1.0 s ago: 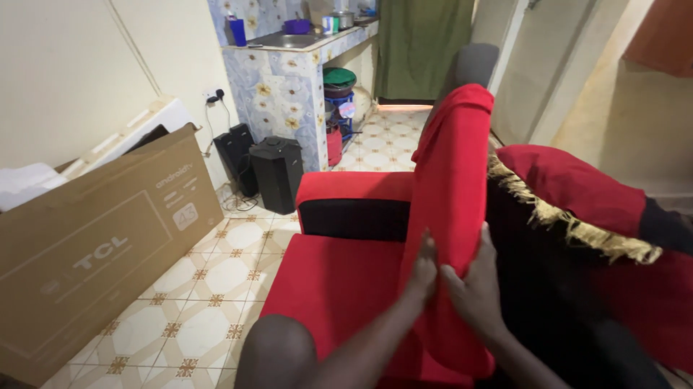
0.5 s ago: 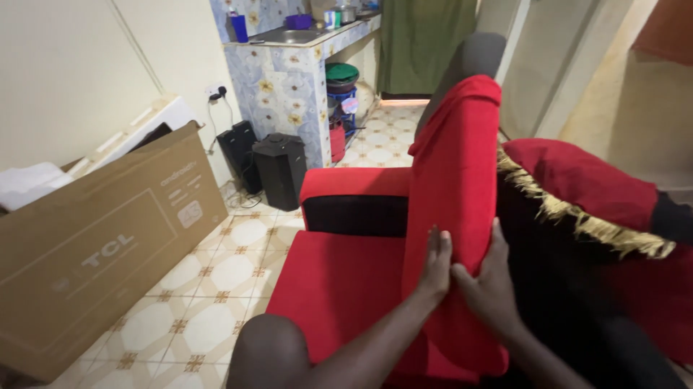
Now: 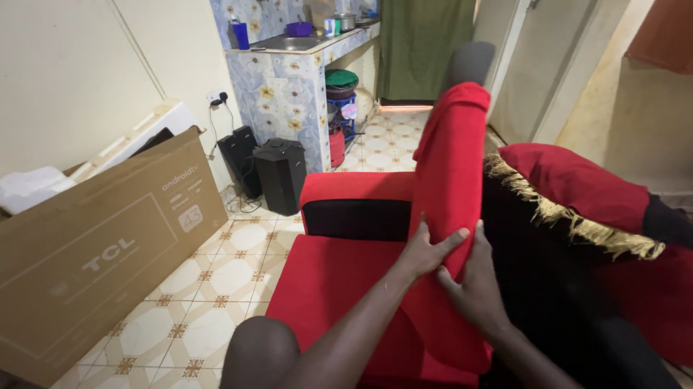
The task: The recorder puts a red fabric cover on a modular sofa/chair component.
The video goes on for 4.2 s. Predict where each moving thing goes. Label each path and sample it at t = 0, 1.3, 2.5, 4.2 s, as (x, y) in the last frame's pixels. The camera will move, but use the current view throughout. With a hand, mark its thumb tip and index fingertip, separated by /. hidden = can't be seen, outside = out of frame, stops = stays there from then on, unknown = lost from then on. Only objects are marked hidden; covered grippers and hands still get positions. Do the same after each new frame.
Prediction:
left hand: (459, 229)/(420, 215) (395, 218)/(389, 213) (422, 239)/(423, 239) (401, 287)/(392, 282)
right hand: (438, 269)/(480, 222) (437, 276)/(480, 234) (436, 276)/(479, 233) (443, 262)/(473, 234)

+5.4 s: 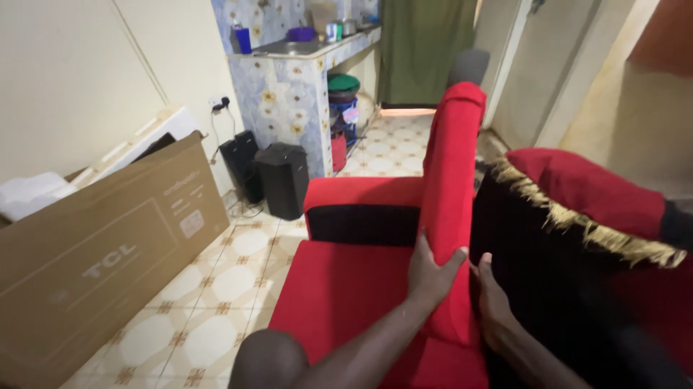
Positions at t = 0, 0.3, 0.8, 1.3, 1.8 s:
grey foam cushion with red fabric cover: (449, 198) (438, 201) stops
left hand: (465, 250)/(420, 226) (455, 249)/(414, 226) stops
right hand: (488, 255)/(461, 262) (480, 264)/(459, 270) (467, 267)/(446, 272) (469, 265)/(440, 267) (458, 273)/(445, 267)

